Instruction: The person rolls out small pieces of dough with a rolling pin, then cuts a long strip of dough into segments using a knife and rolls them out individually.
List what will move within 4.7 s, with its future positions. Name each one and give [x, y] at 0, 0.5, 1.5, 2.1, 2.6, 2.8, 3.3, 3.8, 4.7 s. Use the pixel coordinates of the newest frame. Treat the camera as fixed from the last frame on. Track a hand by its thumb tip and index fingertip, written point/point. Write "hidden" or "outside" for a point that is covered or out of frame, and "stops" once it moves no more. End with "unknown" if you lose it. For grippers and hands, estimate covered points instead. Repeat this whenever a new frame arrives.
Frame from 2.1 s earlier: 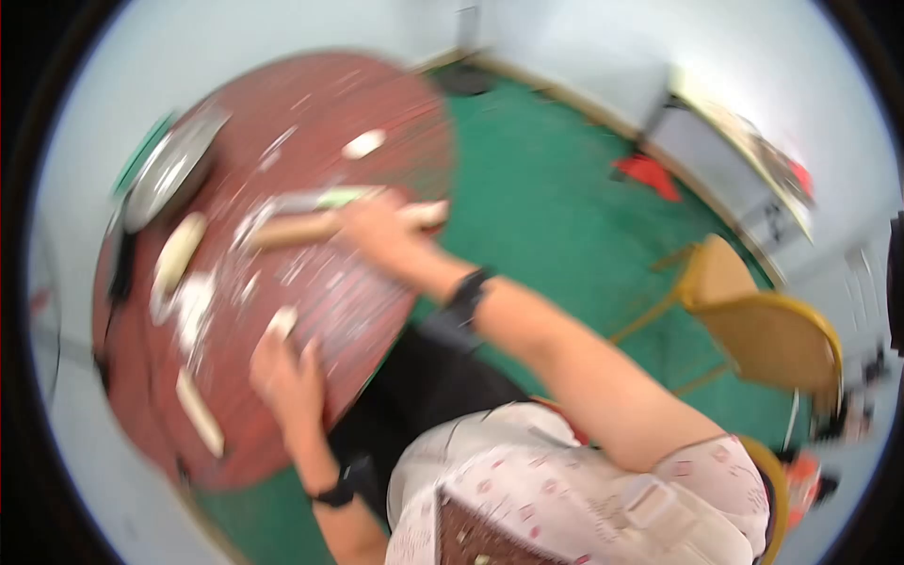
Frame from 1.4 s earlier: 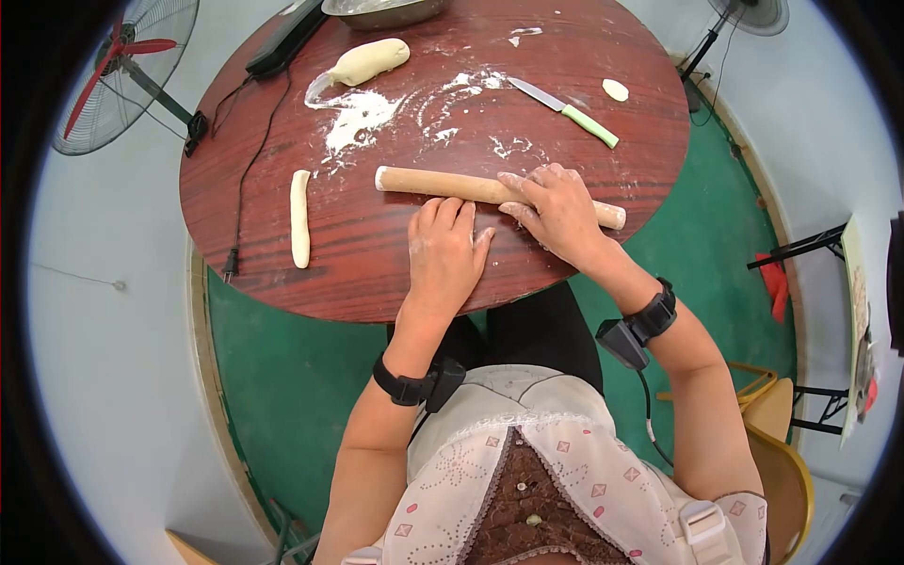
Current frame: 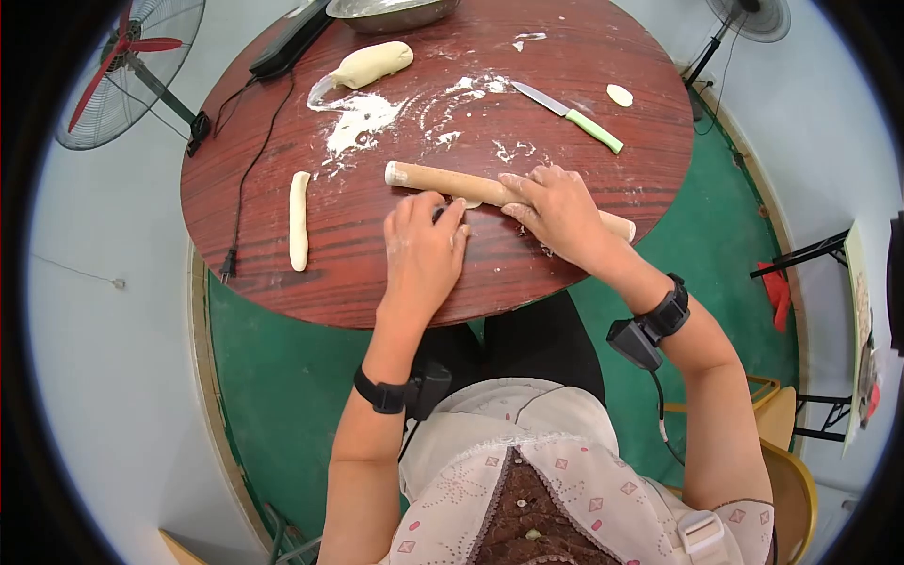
wooden rolling pin: [511, 196] [509, 192] [499, 188] [516, 175] [518, 188] [515, 205] [523, 211] [525, 198] [537, 175]
left hand: [463, 232]/[461, 199] [475, 233]/[465, 204] [477, 235]/[457, 198] [461, 245]/[455, 206] [490, 254]/[470, 214] stops
right hand: [508, 211]/[506, 176] [502, 205]/[508, 162] [484, 201]/[487, 154] [508, 189]/[502, 153] [506, 183]/[507, 151] [505, 217]/[501, 179] [501, 218]/[500, 176] [503, 200]/[511, 161] [530, 186]/[529, 152]

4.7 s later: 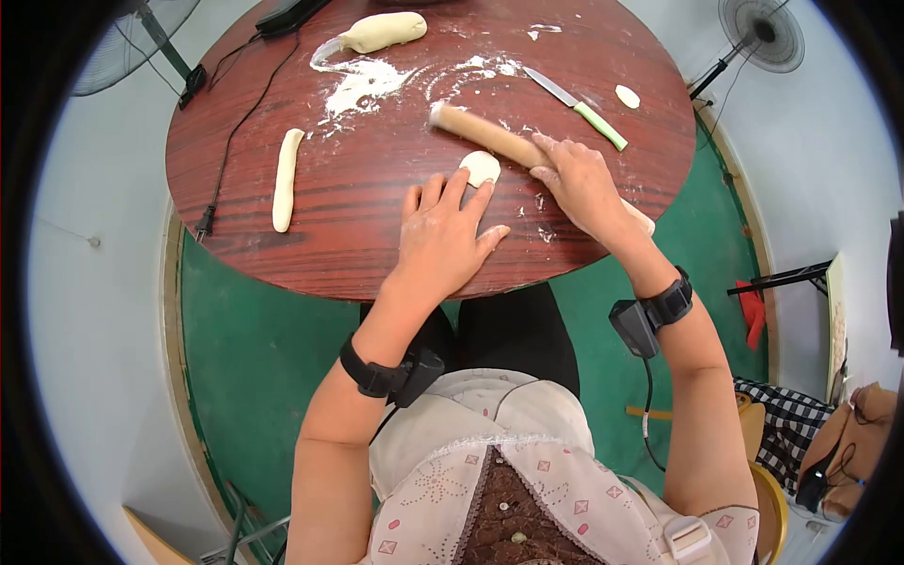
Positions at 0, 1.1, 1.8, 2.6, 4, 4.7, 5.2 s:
wooden rolling pin: [542, 160] [535, 156] [519, 165] [528, 167] [531, 172] [520, 183] [524, 170]
small round piece of dough: [479, 169] [472, 166] [459, 167] [488, 182] [487, 185] [470, 184] [472, 181]
left hand: [493, 230]/[485, 184] [455, 211]/[450, 177] [494, 225]/[464, 181] [475, 240]/[475, 195] [505, 249]/[482, 205] [513, 258]/[487, 208] [513, 257]/[489, 207]
right hand: [534, 170]/[537, 136] [516, 166]/[521, 137] [494, 167]/[508, 125] [512, 182]/[511, 147] [506, 168]/[519, 125] [505, 185]/[502, 149] [503, 175]/[511, 130]

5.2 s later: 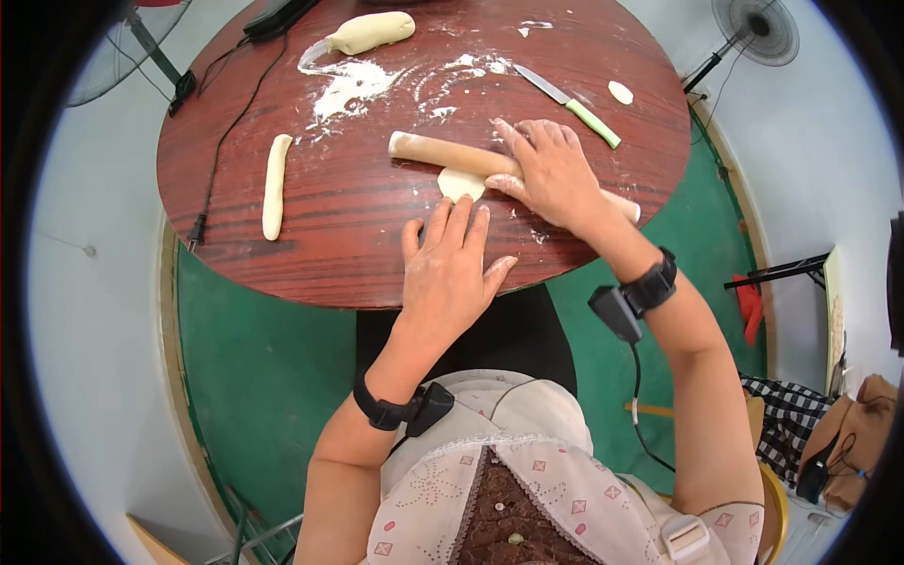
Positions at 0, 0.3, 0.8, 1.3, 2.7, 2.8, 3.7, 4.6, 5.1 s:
wooden rolling pin: [516, 171] [511, 151] [490, 177] [495, 154] [574, 131] [573, 131] [576, 132] [546, 157] [547, 147]
small round piece of dough: [462, 184] [460, 179] [460, 190] [463, 181] [445, 191] [448, 192] [517, 141] [502, 156] [499, 153]
left hand: [505, 260]/[480, 210] [493, 257]/[466, 203] [487, 255]/[457, 206] [487, 254]/[458, 205] [443, 184]/[423, 178] [443, 184]/[429, 178] [516, 204]/[510, 142] [528, 224]/[500, 171] [525, 226]/[500, 171]
right hand: [493, 176]/[501, 130] [491, 161]/[491, 134] [475, 180]/[465, 148] [487, 165]/[482, 131] [552, 130]/[567, 123] [550, 130]/[566, 122] [556, 131]/[568, 112] [540, 151]/[541, 129] [538, 152]/[551, 121]

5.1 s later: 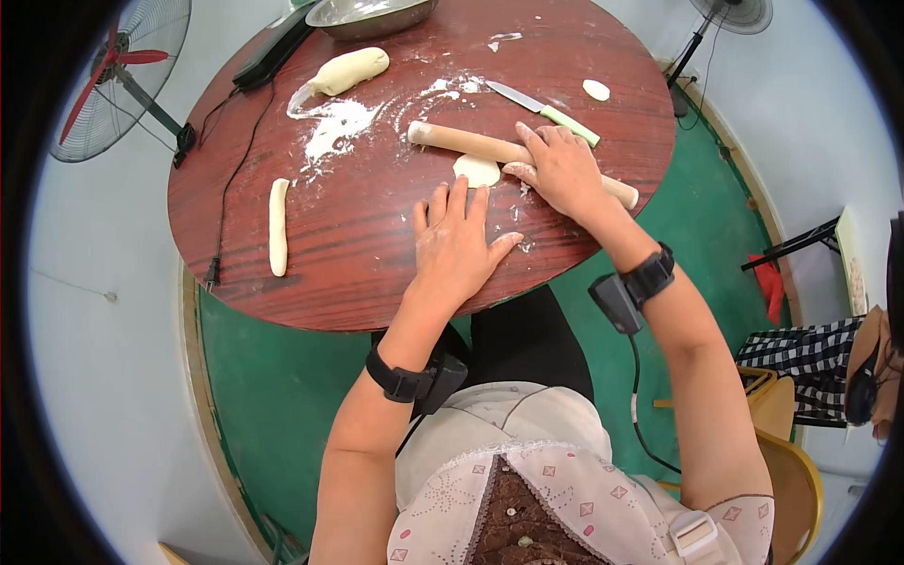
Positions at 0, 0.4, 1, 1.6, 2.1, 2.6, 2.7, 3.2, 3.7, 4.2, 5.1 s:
wooden rolling pin: [524, 157] [516, 165] [510, 162] [544, 151] [526, 159] [539, 151] [542, 144] [505, 145] [521, 142] [538, 141] [570, 153]
small round piece of dough: [476, 171] [485, 176] [482, 175] [481, 165] [494, 176] [493, 174] [485, 172] [478, 170] [477, 169] [476, 168] [517, 188]
left hand: [510, 237]/[480, 188] [505, 245]/[492, 196] [506, 233]/[481, 189] [531, 229]/[494, 175] [522, 254]/[496, 201] [504, 236]/[489, 190] [486, 226]/[476, 182] [529, 246]/[503, 194] [521, 243]/[502, 195] [464, 179]/[445, 169] [512, 177]/[510, 163]
right hand: [515, 164]/[525, 131] [505, 179]/[501, 148] [503, 174]/[504, 133] [531, 158]/[536, 137] [522, 156]/[521, 131] [523, 157]/[530, 136] [527, 150]/[534, 131] [503, 137]/[501, 125] [521, 158]/[520, 124] [539, 154]/[543, 127] [558, 162]/[573, 141]

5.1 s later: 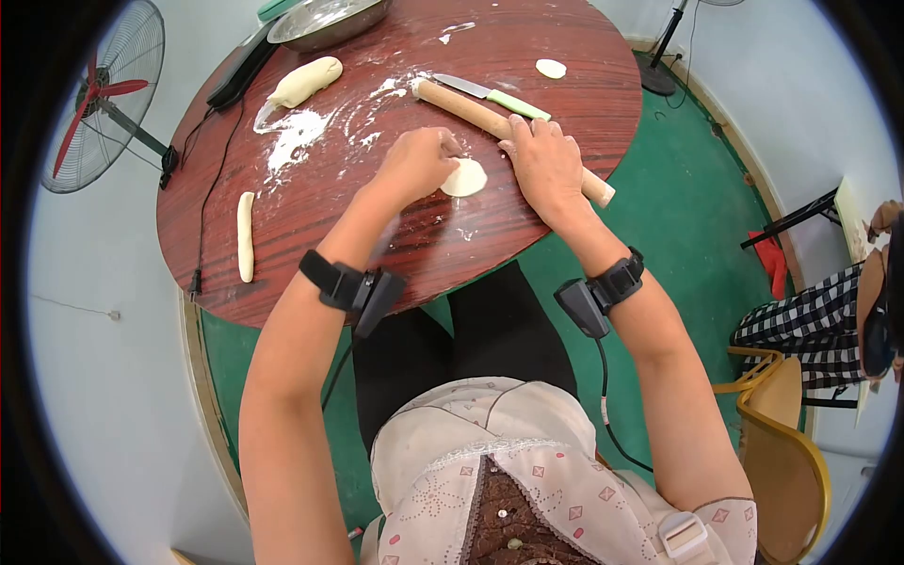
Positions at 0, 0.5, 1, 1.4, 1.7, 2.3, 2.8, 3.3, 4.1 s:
wooden rolling pin: [516, 134] [480, 177] [475, 176] [483, 159] [492, 158] [463, 147] [452, 169] [452, 186] [460, 194]
small round piece of dough: [463, 177] [447, 185] [448, 184] [451, 175] [451, 174] [451, 174] [443, 183] [448, 166] [448, 166]
left hand: [454, 166]/[453, 153] [484, 236]/[455, 193] [477, 231]/[453, 191] [476, 232]/[446, 192] [476, 232]/[445, 190] [477, 231]/[447, 192] [450, 224]/[420, 191] [411, 220]/[378, 188] [380, 215]/[355, 182]
right hand: [503, 145]/[517, 121] [480, 188]/[481, 156] [481, 195]/[481, 155] [492, 181]/[485, 142] [503, 164]/[509, 130] [473, 145]/[473, 123] [449, 176]/[444, 146] [457, 203]/[452, 171] [466, 220]/[459, 184]

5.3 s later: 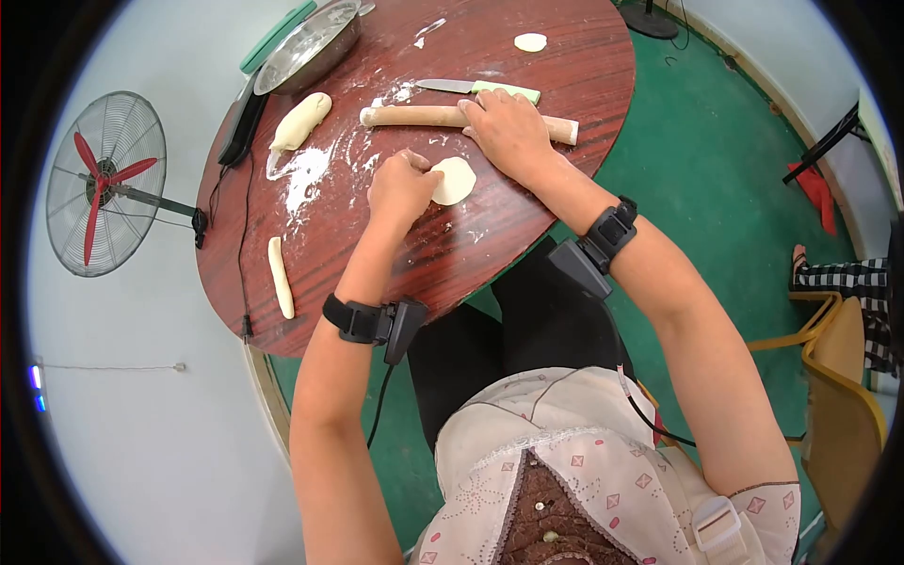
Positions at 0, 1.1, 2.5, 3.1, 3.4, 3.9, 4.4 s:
wooden rolling pin: [470, 117] [466, 116] [434, 134] [394, 214] [401, 176] [409, 189] [401, 195]
small round piece of dough: [452, 181] [368, 174] [368, 222] [358, 232] [360, 230] stops
left hand: [435, 173]/[421, 169] [366, 176]/[362, 169] [420, 267]/[375, 234] [414, 262]/[374, 238] [385, 254]/[355, 233] [407, 262]/[375, 236] [412, 266]/[375, 244]
right hand: [469, 131]/[466, 105] [468, 130]/[466, 105] [450, 145]/[435, 121] [410, 223]/[394, 197] [412, 191]/[405, 159] [416, 204]/[405, 170] [404, 206]/[396, 168]

